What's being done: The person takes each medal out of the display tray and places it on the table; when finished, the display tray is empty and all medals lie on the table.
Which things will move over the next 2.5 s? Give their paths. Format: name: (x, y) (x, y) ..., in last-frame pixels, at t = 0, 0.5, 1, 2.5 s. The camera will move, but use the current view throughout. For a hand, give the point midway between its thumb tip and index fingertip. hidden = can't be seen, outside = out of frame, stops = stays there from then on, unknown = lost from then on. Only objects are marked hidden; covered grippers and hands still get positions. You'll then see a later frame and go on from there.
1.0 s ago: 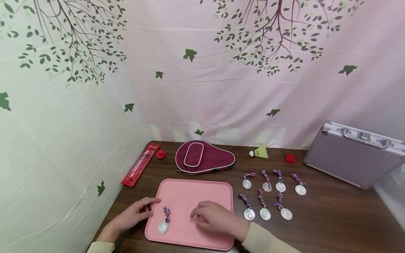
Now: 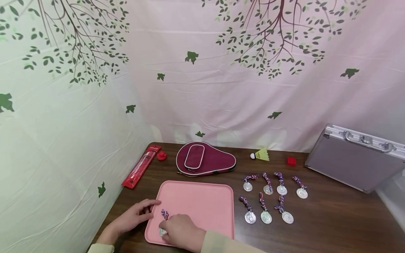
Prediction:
silver medal with striped ribbon: (163, 230) (165, 231) (170, 231) (278, 207)
right hand: (165, 237) (166, 236) (170, 236) (283, 210)

